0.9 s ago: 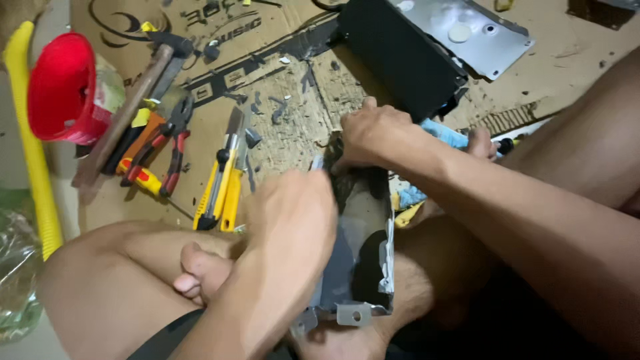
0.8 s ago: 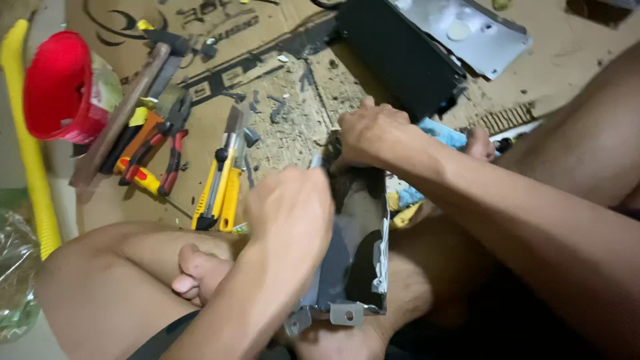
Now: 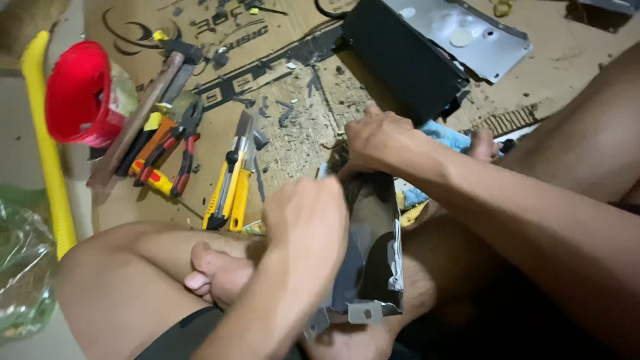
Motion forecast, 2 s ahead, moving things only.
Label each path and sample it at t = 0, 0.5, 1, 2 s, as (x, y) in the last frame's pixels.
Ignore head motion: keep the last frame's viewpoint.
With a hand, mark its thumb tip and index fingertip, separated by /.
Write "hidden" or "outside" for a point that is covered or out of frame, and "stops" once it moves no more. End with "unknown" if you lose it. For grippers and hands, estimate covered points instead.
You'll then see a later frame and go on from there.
bent gray metal casing with tabs: (362, 245) (352, 220) (332, 129) (367, 129)
small amber-handled screwdriver: hidden (254, 166) (275, 182) (275, 182)
yellow-handled knife with long blade: (245, 174) (245, 174) (245, 174) (267, 143)
left hand: (317, 207)/(326, 218) (254, 165)/(253, 157) (225, 185)/(211, 184) (276, 150)/(277, 157)
right hand: (340, 175)/(354, 137) (369, 168)/(413, 178) (358, 166)/(375, 122) (420, 132)/(407, 102)

